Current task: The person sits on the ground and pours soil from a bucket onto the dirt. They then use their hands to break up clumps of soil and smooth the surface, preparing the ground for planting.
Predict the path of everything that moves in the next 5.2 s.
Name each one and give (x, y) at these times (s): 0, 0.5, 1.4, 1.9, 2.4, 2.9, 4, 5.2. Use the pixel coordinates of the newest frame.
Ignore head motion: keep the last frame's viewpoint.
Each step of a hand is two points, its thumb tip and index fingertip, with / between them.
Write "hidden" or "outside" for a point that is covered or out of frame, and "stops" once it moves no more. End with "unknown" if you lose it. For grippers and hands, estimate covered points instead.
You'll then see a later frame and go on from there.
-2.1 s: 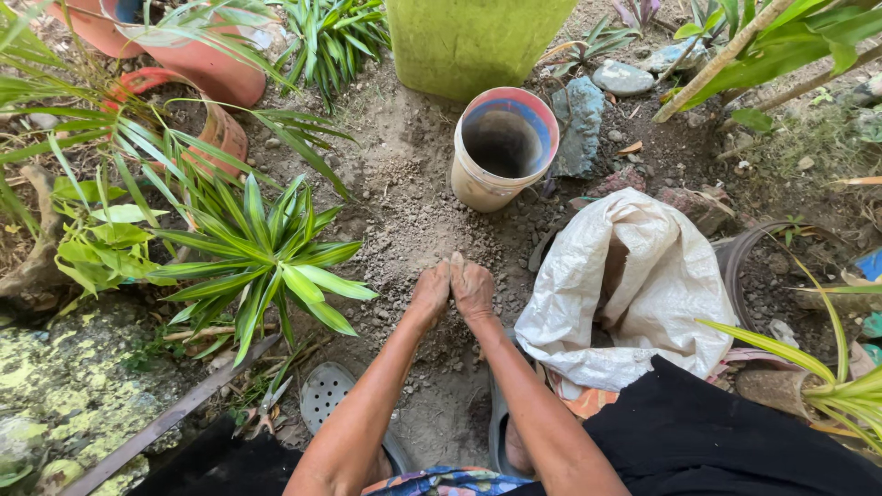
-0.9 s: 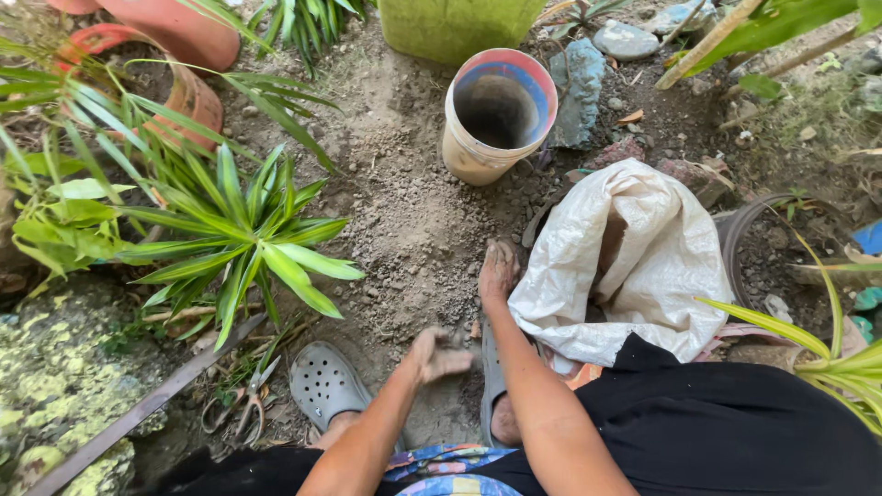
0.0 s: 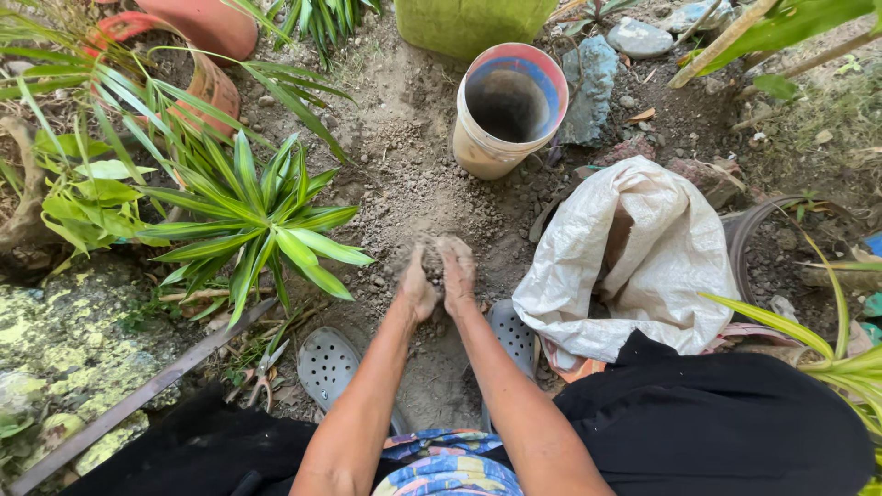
clumpy gray-brown soil: (434, 267) (427, 240) (448, 242) (459, 236) (465, 235) (467, 236) (478, 229) (477, 227)
left hand: (424, 249)/(445, 248) (418, 233)/(424, 227) (426, 221)/(430, 230) (418, 216)/(422, 214) (440, 235)/(454, 205) (460, 235)/(463, 219) (427, 215)/(430, 207) (464, 228)/(464, 223)
right hand: (440, 243)/(438, 240) (427, 235)/(430, 222) (456, 213)/(444, 220) (478, 213)/(449, 210) (481, 214)/(461, 203) (485, 209)/(457, 196) (502, 211)/(481, 194) (514, 206)/(475, 194)

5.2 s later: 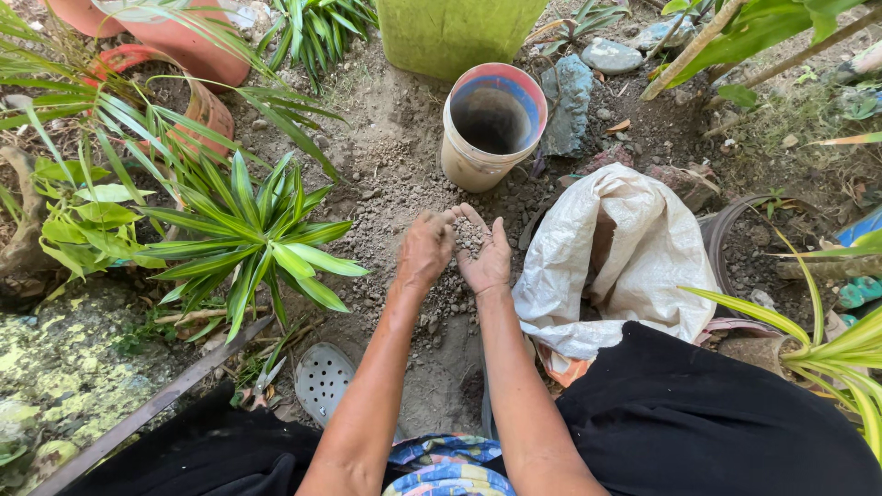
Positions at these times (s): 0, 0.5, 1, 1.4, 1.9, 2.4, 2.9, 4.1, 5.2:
clumpy gray-brown soil: (467, 237) (455, 248) (426, 275) (437, 282) (424, 275) (427, 255) (430, 249) (428, 250) (403, 258)
left hand: (455, 238)/(455, 233) (428, 173)/(426, 173) (418, 321)/(422, 348) (420, 285)/(436, 279) (414, 262)/(439, 262) (419, 245)/(415, 243) (415, 227)/(419, 234) (416, 223)/(417, 235) (360, 256)/(331, 251)
right hand: (501, 215)/(464, 206) (462, 226)/(452, 216) (465, 227)/(454, 241) (458, 268)/(459, 252) (416, 267)/(419, 262) (437, 236)/(429, 238) (469, 221)/(452, 246) (439, 236)/(430, 232) (439, 223)/(428, 240)

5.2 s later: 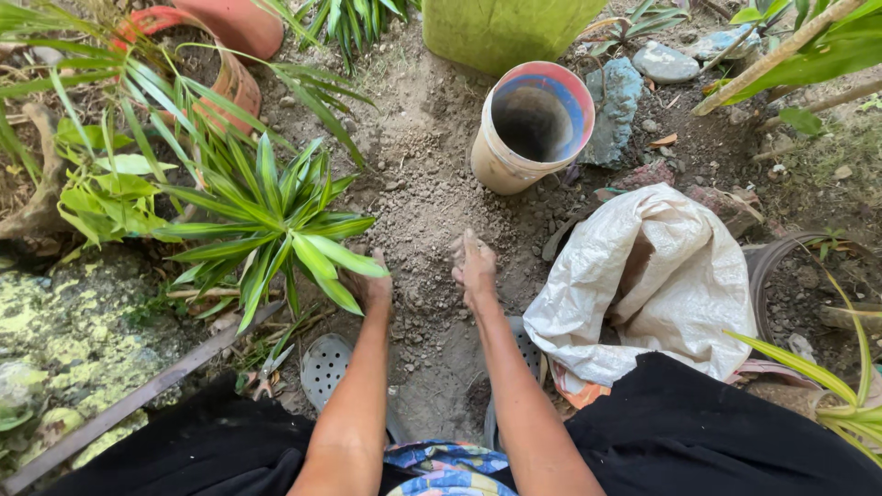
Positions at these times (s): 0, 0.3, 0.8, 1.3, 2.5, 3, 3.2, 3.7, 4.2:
clumpy gray-brown soil: (427, 262) (430, 253) (445, 240) (448, 250) (441, 242) (442, 229) (449, 234) (456, 246) (458, 261)
left hand: (380, 251)/(351, 243) (403, 244)/(396, 240) (416, 215)/(403, 208) (437, 263)/(431, 243) (438, 220)/(415, 208) (449, 228)/(445, 213) (451, 230)/(449, 214) (458, 222)/(458, 224) (456, 237)/(461, 239)
right hand: (469, 229)/(455, 246) (451, 232)/(442, 239) (491, 213)/(489, 206) (437, 238)/(470, 208) (449, 258)/(461, 230) (440, 253)/(440, 228) (450, 251)/(448, 231) (465, 241)/(457, 231) (477, 244)/(459, 237)

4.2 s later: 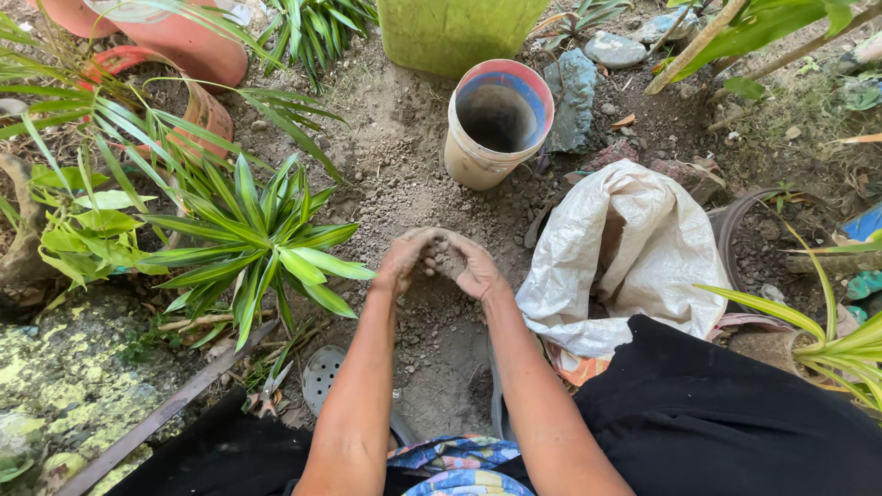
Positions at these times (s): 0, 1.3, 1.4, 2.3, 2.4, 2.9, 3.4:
clumpy gray-brown soil: (437, 255) (436, 254) (428, 250) (429, 246) (423, 245) (421, 284) (432, 279)
left hand: (432, 232)/(437, 234) (416, 220)/(423, 245) (416, 232)/(418, 238) (421, 226)/(419, 242) (420, 235)/(417, 238) (358, 300)/(385, 332) (392, 261)/(421, 262)
right hand: (453, 237)/(435, 232) (451, 231)/(444, 245) (444, 237)/(438, 240) (438, 223)/(430, 236) (432, 223)/(425, 235) (471, 240)/(475, 229) (465, 257)/(461, 250)

